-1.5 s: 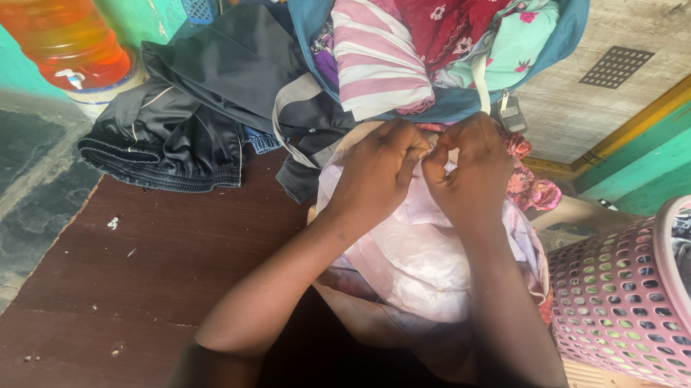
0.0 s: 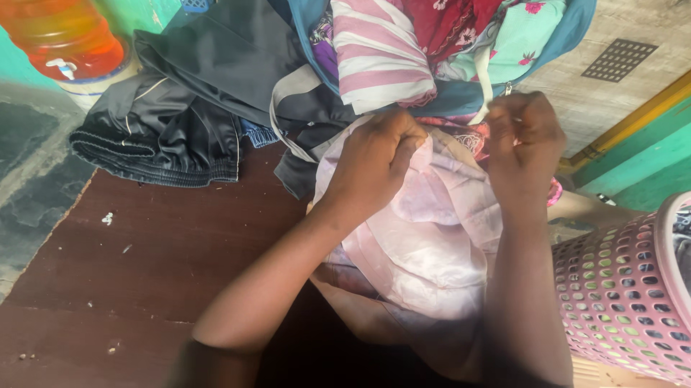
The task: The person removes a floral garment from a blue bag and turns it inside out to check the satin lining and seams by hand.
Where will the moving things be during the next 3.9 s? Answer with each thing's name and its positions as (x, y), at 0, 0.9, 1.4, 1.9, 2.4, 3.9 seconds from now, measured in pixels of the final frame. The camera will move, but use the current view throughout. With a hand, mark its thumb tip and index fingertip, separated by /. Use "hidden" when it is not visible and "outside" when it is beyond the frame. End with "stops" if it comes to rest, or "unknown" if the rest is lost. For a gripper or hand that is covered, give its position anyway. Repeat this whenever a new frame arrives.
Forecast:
pink and lilac floral garment with satin lining: (419, 239) (419, 239) (418, 239) (420, 241) (421, 245) (435, 243)
left hand: (414, 141)/(412, 139) (404, 130)/(403, 129) (391, 113)/(386, 114) (391, 119)/(386, 112) (389, 104)/(380, 102) (450, 190)/(452, 178)
right hand: (500, 111)/(503, 114) (427, 148)/(437, 149) (403, 166)/(415, 139) (386, 202)/(391, 180) (369, 219)/(367, 192) (430, 134)/(441, 127)

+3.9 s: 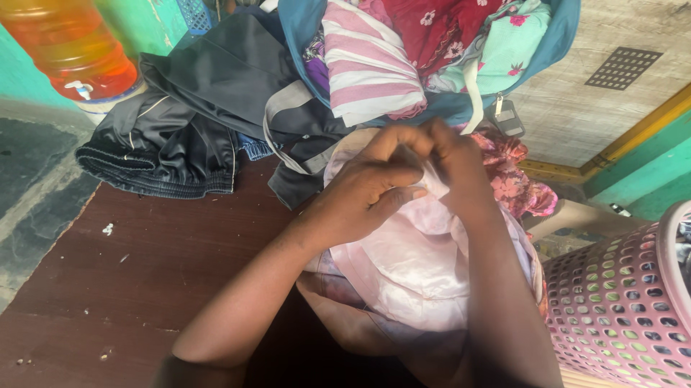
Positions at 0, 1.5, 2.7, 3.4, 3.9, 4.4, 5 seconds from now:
pink and lilac floral garment with satin lining: (415, 254) (407, 234) stops
left hand: (424, 201)/(426, 190) (397, 177)/(397, 177) (401, 175)/(404, 172) (395, 170)/(393, 171) (395, 167)/(396, 167) (393, 166)/(400, 167) (378, 157)/(383, 161)
right hand: (415, 146)/(426, 140) (404, 169)/(406, 164) (411, 171)/(413, 168) (417, 167)/(416, 154) (414, 166)/(417, 164) (405, 169)/(402, 167) (428, 162)/(425, 161)

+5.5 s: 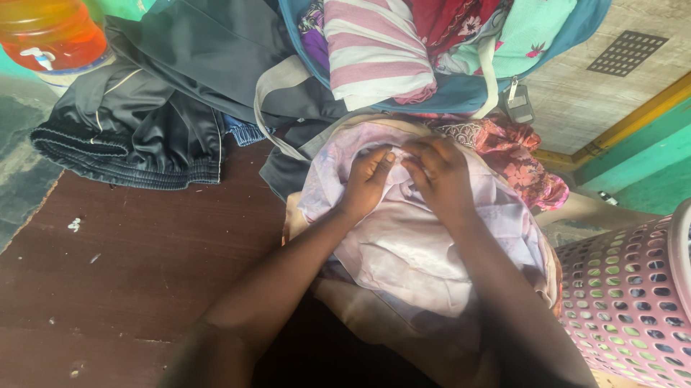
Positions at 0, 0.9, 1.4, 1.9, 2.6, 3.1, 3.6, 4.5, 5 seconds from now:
pink and lilac floral garment with satin lining: (412, 235) (418, 242) (418, 247) (415, 251) (415, 244) (414, 249) (419, 251) (427, 248) (429, 249)
left hand: (393, 156)/(401, 154) (411, 170)/(421, 160) (425, 174)/(442, 161) (429, 164)/(441, 152) (380, 145)/(405, 135) (409, 141)/(392, 149) (413, 158)/(417, 152) (428, 158)/(425, 159) (433, 164)/(433, 153)
right hand: (408, 160)/(409, 146) (446, 151)/(427, 114) (453, 180)/(437, 131) (451, 157)/(477, 96) (463, 144)/(463, 137) (404, 192)/(406, 181) (445, 163)/(452, 148) (435, 169)/(453, 163) (443, 163)/(456, 158)

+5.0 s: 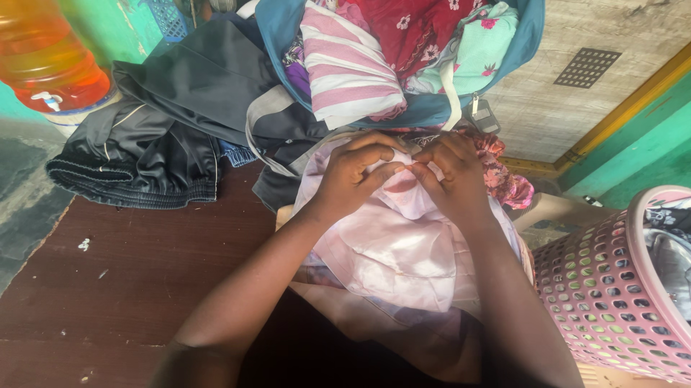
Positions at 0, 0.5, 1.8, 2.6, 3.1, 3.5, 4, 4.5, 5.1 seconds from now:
right hand: (409, 167)/(420, 162) (413, 159)/(417, 149) (411, 163)/(413, 156) (409, 161)/(412, 158) (416, 165)/(420, 162) (410, 162)/(415, 159) (411, 165)/(416, 165) (423, 159)/(427, 155) (411, 167)/(415, 167)

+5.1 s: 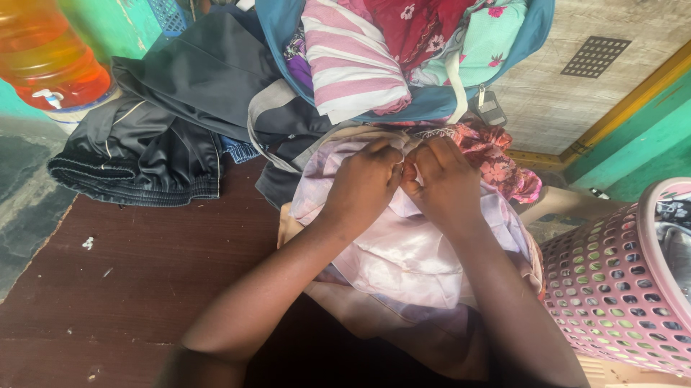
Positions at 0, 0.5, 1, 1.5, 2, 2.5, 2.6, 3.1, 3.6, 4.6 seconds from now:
left hand: (398, 166)/(396, 162) (399, 166)/(396, 165) (396, 164)/(393, 160) (393, 162)/(392, 156) (390, 156)/(388, 152) (393, 158)/(389, 155) (395, 160)/(393, 158) (390, 173)/(399, 172) (370, 158)/(373, 158) (380, 160)/(381, 156)
right hand: (412, 163)/(416, 163) (413, 163)/(418, 162) (430, 156)/(434, 152) (408, 160)/(415, 155) (433, 145)/(435, 135) (411, 160)/(415, 155) (412, 160)/(416, 156) (392, 175)/(395, 170) (391, 176)/(393, 173) (397, 164)/(401, 158)

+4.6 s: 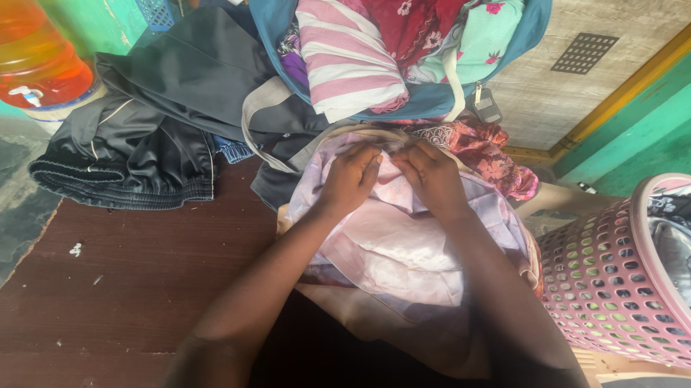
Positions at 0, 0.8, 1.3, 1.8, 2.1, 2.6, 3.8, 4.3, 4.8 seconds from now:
left hand: (378, 160)/(379, 155) (385, 172)/(397, 171) (381, 174)/(385, 175) (368, 153)/(372, 153) (383, 164)/(386, 157) (379, 166)/(381, 162) (363, 141)/(370, 136) (388, 153)/(385, 132) (387, 157)/(397, 136)
right hand: (395, 163)/(399, 158) (385, 176)/(388, 171) (387, 176)/(389, 170) (411, 158)/(408, 149) (404, 163)/(385, 147) (396, 169)/(398, 160) (374, 200)/(394, 133) (429, 153)/(425, 142) (427, 154)/(435, 141)

